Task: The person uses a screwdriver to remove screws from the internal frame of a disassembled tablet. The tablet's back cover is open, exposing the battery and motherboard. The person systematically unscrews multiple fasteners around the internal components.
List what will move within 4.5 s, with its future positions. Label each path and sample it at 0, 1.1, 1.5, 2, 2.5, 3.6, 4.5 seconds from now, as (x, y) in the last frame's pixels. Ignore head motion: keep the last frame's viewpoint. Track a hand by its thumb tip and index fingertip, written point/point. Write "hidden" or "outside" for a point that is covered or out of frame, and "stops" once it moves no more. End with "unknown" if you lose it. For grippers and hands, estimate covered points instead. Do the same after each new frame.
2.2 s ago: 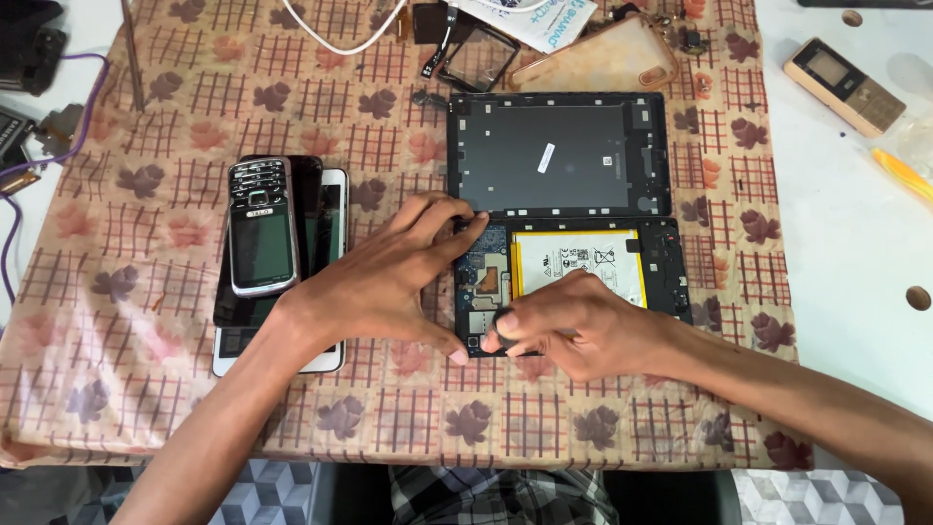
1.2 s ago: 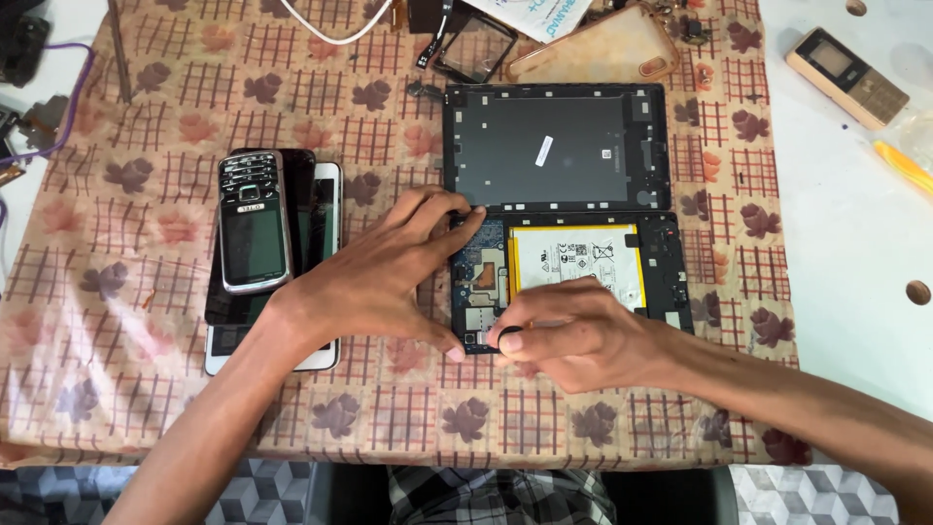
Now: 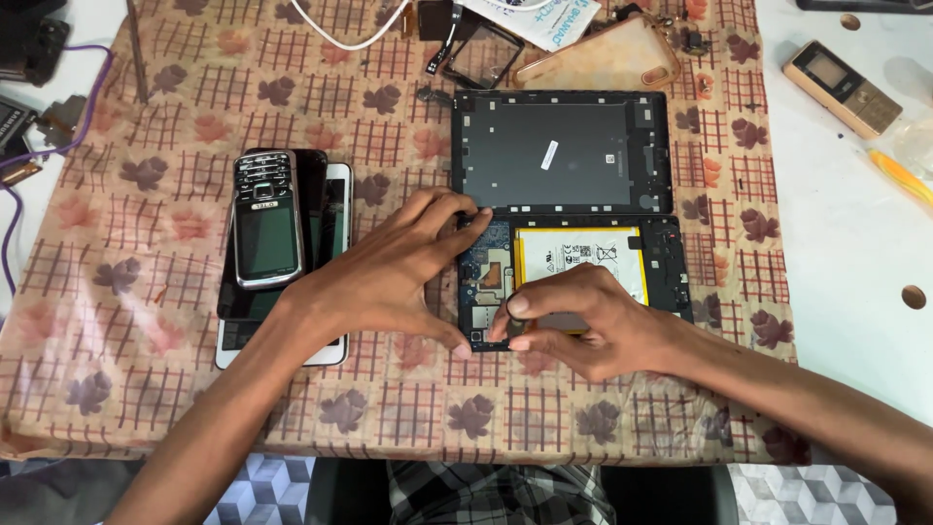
right hand: (515, 342)/(511, 304) (518, 351)/(523, 302) (524, 374)/(517, 303) (500, 353)/(516, 288) (530, 334)/(529, 286) (512, 340)/(515, 276) (525, 333)/(525, 276)

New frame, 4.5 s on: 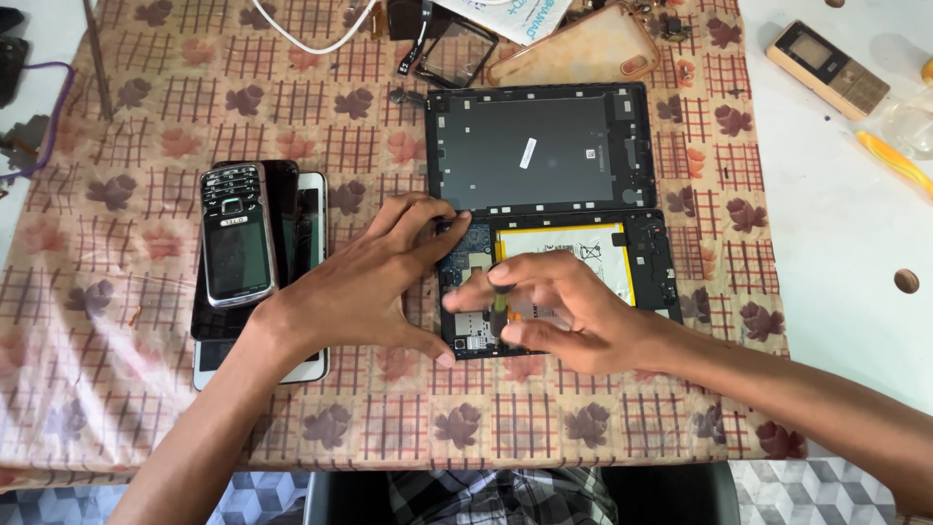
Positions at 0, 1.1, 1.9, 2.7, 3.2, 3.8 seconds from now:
black and green precision screwdriver: (499, 305) (500, 308) (505, 306) (508, 308) (508, 308) (580, 209)
left hand: (437, 370)/(457, 216) (438, 368)/(454, 217) (442, 370)/(459, 216) (457, 360)/(469, 326) (491, 354)/(492, 340) (483, 339)/(485, 330)
right hand: (503, 337)/(496, 280) (512, 342)/(504, 291) (494, 336)/(503, 282) (508, 339)/(510, 307) (502, 336)/(513, 288) (564, 239)/(634, 159)

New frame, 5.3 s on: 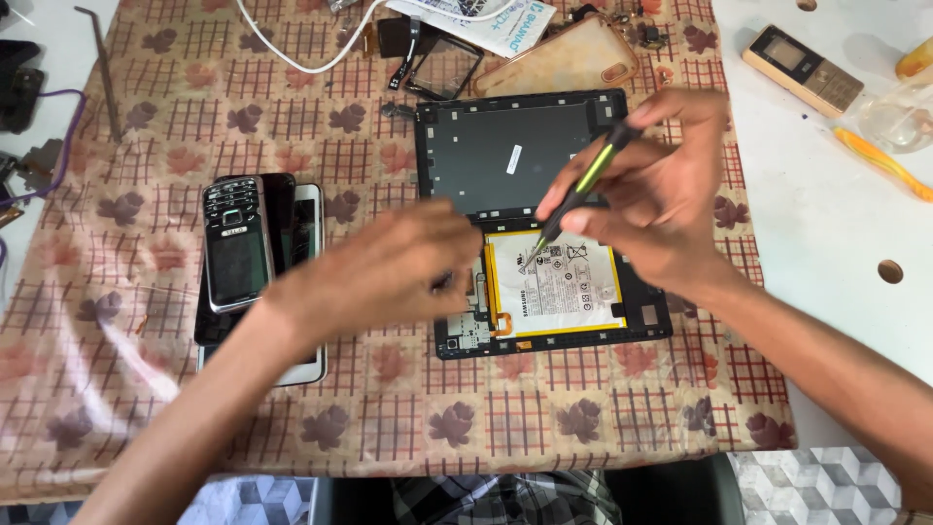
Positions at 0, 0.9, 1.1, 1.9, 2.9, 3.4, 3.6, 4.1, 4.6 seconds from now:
black and green precision screwdriver: (580, 190) (596, 163) (578, 176) (492, 297) (512, 260) (506, 274) (508, 273) (505, 274) (498, 290)
left hand: (461, 283)/(452, 276) (473, 168)/(480, 161) (458, 207)/(481, 191) (423, 362)/(464, 229) (426, 368)/(461, 220) (427, 370)/(468, 223) stops
right hand: (572, 209)/(638, 124) (585, 182)/(651, 105) (569, 197)/(621, 116) (491, 328)/(488, 262) (509, 288)/(523, 228) (506, 302)/(512, 241) (509, 301)/(513, 241) (505, 302)/(506, 244) (490, 324)/(499, 263)

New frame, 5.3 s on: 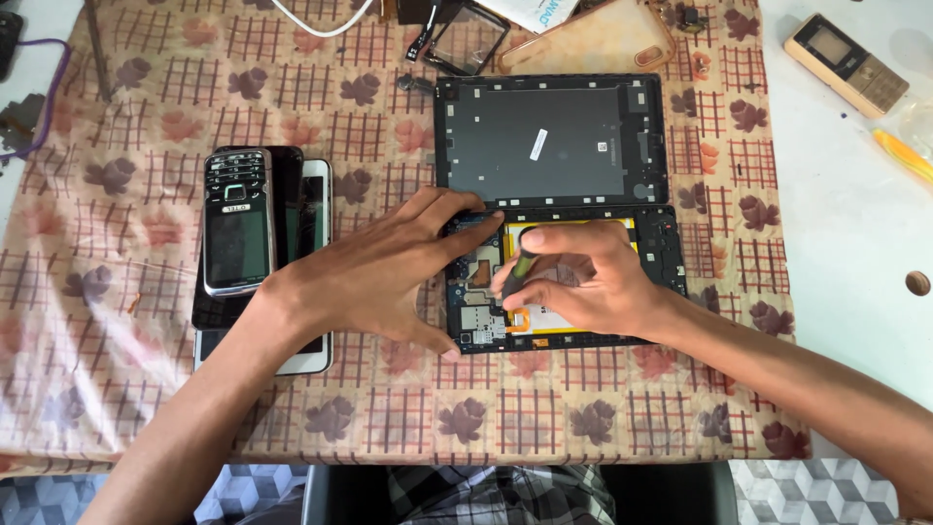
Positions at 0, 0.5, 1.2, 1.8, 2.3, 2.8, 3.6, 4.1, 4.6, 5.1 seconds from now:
right hand: (514, 299)/(520, 241) (507, 315)/(498, 261) (500, 308)/(511, 238) (515, 302)/(527, 247) (504, 319)/(526, 239) (508, 293)/(520, 239) (512, 297)/(529, 241) (521, 319)/(537, 259) (505, 300)/(536, 235) (520, 295)/(531, 237)

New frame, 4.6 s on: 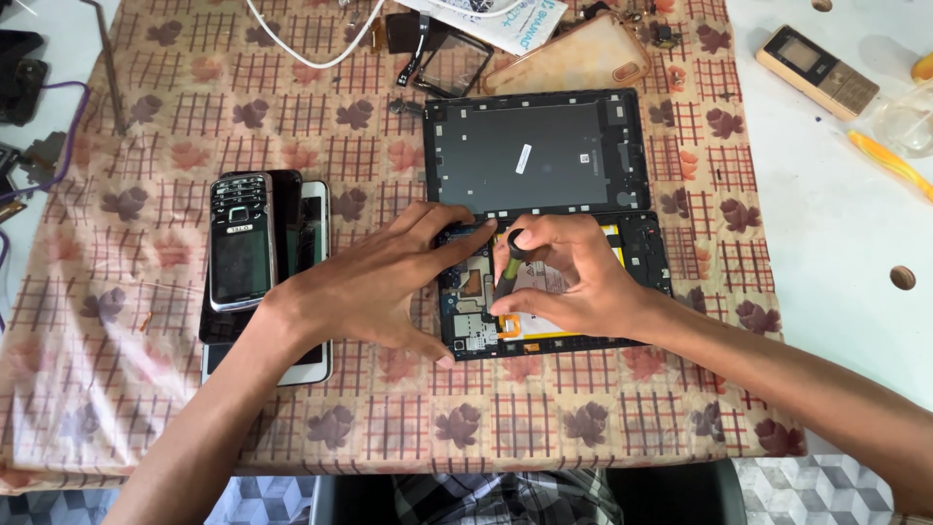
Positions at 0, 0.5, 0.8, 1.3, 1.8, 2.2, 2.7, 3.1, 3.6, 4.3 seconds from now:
black and green precision screwdriver: (509, 271) (507, 273) (506, 267) (504, 273) (501, 270) (543, 218) (600, 131) (596, 132) (607, 122) (604, 120)
left hand: (435, 370)/(489, 222) (431, 368)/(489, 225) (434, 371)/(492, 225) (430, 368)/(489, 232) (431, 368)/(486, 227) (460, 366)/(494, 247) (484, 326)/(501, 315) (460, 316)/(483, 303) (448, 313)/(498, 269) (459, 189)/(462, 182)
right hand: (496, 307)/(518, 241) (510, 302)/(513, 244) (500, 303)/(508, 232) (503, 334)/(514, 252) (497, 305)/(503, 235) (535, 255)/(575, 150) (583, 166)/(651, 66) (579, 167)/(649, 68) (587, 160)/(660, 61) (587, 153)/(661, 55)

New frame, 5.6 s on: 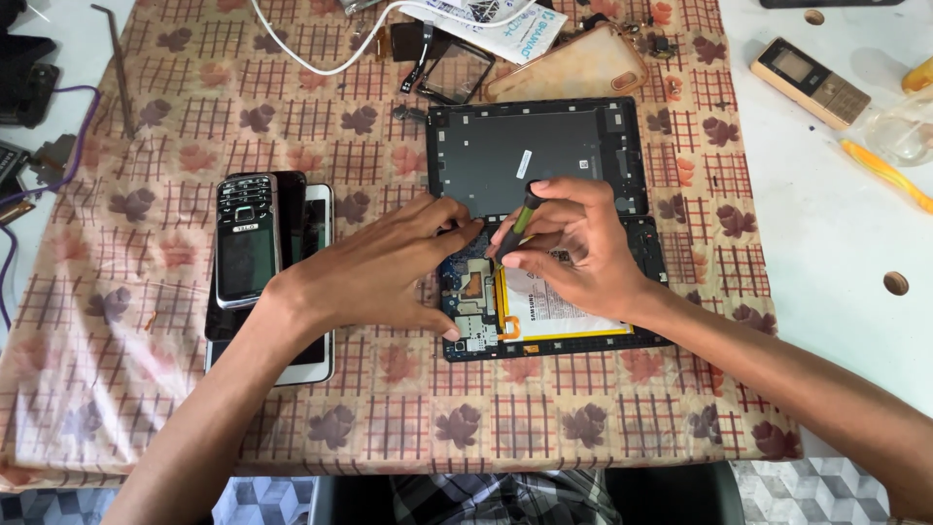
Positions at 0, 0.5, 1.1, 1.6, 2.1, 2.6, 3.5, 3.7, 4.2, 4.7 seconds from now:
black and green precision screwdriver: (516, 229) (504, 247) (505, 241) (505, 237) (504, 243) (502, 243) (507, 229) (504, 227) (503, 244) (511, 228)
left hand: (446, 347)/(472, 223) (442, 350)/(471, 226) (448, 350)/(474, 229) (444, 347)/(471, 227) (444, 349)/(470, 237) (444, 346)/(465, 240) (448, 350)/(474, 226) (445, 345)/(473, 224) (440, 345)/(460, 241) (448, 345)/(474, 223)
right hand: (512, 258)/(537, 190) (490, 280)/(507, 218) (489, 274)/(508, 205) (498, 265)/(514, 202) (502, 272)/(507, 209) (501, 279)/(503, 218) (491, 270)/(515, 188) (500, 259)/(514, 193) (505, 279)/(525, 227) (493, 264)/(523, 192)

